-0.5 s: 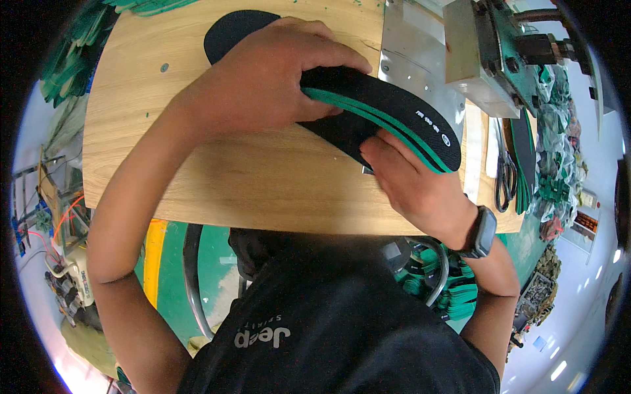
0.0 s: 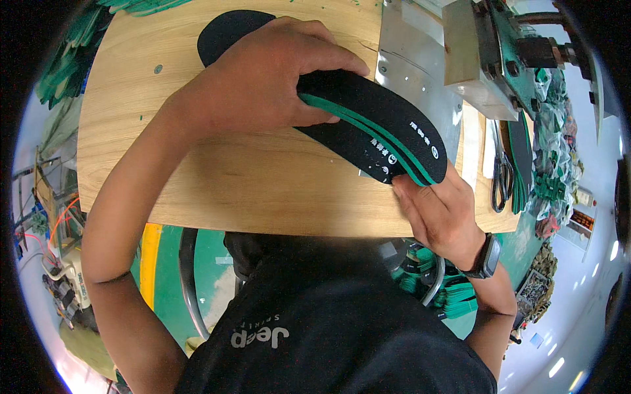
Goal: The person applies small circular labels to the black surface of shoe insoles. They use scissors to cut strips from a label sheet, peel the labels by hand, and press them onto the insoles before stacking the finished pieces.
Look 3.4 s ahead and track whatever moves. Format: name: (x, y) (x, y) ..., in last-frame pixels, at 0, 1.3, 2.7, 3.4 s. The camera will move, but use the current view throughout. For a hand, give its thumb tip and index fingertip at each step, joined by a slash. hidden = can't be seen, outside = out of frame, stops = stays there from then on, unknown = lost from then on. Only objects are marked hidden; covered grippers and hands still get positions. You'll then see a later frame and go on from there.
stack of black and green insoles: (337, 100) (338, 98) (331, 98) (279, 97)
left hand: (307, 111)/(360, 70) (306, 110)/(357, 65) (300, 107)/(357, 64) (268, 118)/(281, 63)
right hand: (399, 186)/(400, 174) (380, 193)/(389, 179) (375, 191)/(366, 164) (550, 198)/(554, 192)

